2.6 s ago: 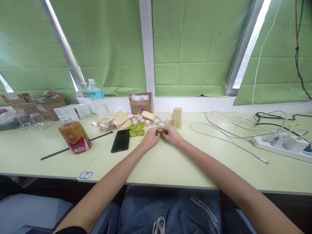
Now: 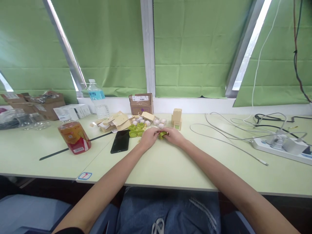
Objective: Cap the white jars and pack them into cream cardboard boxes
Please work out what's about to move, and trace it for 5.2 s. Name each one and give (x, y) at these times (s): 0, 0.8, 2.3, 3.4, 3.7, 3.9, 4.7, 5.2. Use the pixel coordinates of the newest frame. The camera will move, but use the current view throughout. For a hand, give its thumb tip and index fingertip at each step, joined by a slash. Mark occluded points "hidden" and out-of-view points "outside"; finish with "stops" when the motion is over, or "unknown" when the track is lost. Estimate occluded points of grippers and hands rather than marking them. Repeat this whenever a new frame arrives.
left hand: (158, 133)/(162, 132) (157, 134)/(163, 127) (157, 133)/(162, 127) (158, 137)/(163, 127) (157, 136)/(162, 128) (157, 136)/(162, 128) (158, 133)/(158, 128) (153, 129)/(156, 125)

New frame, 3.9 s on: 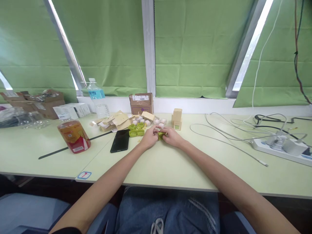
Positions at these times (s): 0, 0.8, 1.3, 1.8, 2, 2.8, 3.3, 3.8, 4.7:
green bundled strap: (161, 135) (160, 136) (163, 130) (164, 125) (164, 123) (167, 125) hidden hidden (168, 126)
small round white jar: hidden hidden (155, 128) (157, 131) (158, 133) hidden hidden (162, 148) (168, 145)
left hand: (157, 135)/(162, 128) (158, 133)/(158, 128) (153, 129)/(157, 125) (160, 133)/(160, 123) (162, 136)/(158, 123) (158, 131)/(167, 125) (159, 130)/(168, 128) (155, 130)/(161, 123) (175, 151)/(171, 146)
right hand: (165, 136)/(157, 135) (161, 137)/(157, 138) (165, 132)/(161, 131) (165, 130)/(163, 122) (165, 130)/(165, 119) (169, 121)/(164, 124) (166, 121)/(158, 124) (162, 125)/(164, 125) (168, 130)/(166, 124)

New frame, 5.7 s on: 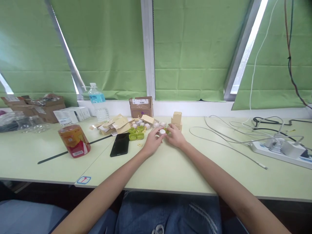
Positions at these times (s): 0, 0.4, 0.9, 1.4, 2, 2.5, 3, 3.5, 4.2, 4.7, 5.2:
green bundled strap: (167, 130) (167, 135) (167, 137) (169, 137) (169, 136) (170, 137) hidden hidden hidden hidden hidden
left hand: (166, 134)/(165, 127) (165, 134)/(164, 129) (163, 136)/(164, 133) (164, 138)/(166, 133) (165, 138)/(166, 135) (164, 137)/(166, 137) (166, 138)/(167, 135) (166, 137)/(167, 136) (167, 137)/(167, 132) (166, 137)/(167, 131) (163, 129)/(162, 126)
right hand: (166, 135)/(165, 133) (165, 139)/(161, 127) (165, 141)/(160, 128) (164, 142)/(161, 129) (164, 142)/(161, 129) (164, 142)/(160, 132) (164, 142)/(160, 134) (166, 143)/(161, 133) (166, 141)/(162, 130) (163, 135)/(160, 128) (162, 132)/(160, 127)

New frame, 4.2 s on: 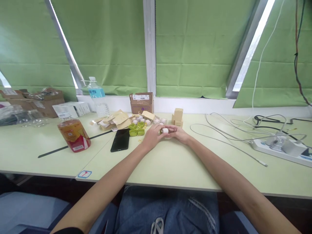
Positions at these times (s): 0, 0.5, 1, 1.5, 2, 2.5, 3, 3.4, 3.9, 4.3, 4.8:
small round white jar: (165, 131) (165, 129) (164, 126) (162, 127) (162, 127) (164, 125) (164, 125) (161, 126) (162, 127) (162, 127) (157, 128)
left hand: (167, 133)/(167, 129) (166, 133)/(167, 128) (163, 125)/(162, 123) (163, 125)/(161, 122) (163, 126)/(162, 123) (165, 128)/(164, 121) (164, 125)/(163, 121) (161, 124)/(162, 121) (160, 124)/(163, 122) (162, 126)/(163, 122) (159, 121)/(157, 124)
right hand: (167, 137)/(162, 127) (163, 131)/(161, 125) (163, 128)/(161, 123) (161, 131)/(158, 123) (161, 130)/(157, 124) (163, 128)/(160, 122) (162, 129)/(159, 121) (160, 128)/(155, 122) (160, 129)/(156, 122) stops

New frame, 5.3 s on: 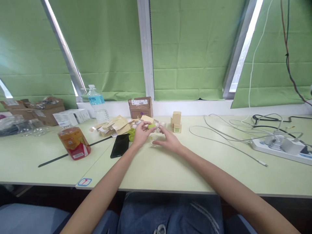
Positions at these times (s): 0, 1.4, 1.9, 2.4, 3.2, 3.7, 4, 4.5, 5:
green bundled strap: hidden (160, 135) (160, 134) (160, 133) (164, 133) (163, 133) (166, 130) hidden hidden
cream cardboard box: (120, 124) (120, 124) (120, 124) (120, 124) (120, 123) (119, 116) (146, 110) (159, 121) (153, 128)
left hand: (157, 128)/(151, 125) (162, 134)/(160, 133) (162, 136)/(160, 134) (161, 137)/(162, 140) (121, 128)/(112, 121) (122, 121)/(114, 116) (143, 118)/(138, 119) (162, 130)/(158, 124) (147, 120)/(155, 122)
right hand: (153, 142)/(157, 127) (157, 141)/(160, 127) (158, 141)/(159, 128) (158, 140)/(157, 131) (161, 136)/(163, 134) (161, 137)/(162, 133) (163, 131)/(166, 123) (162, 131)/(165, 117) (153, 141)/(155, 122)

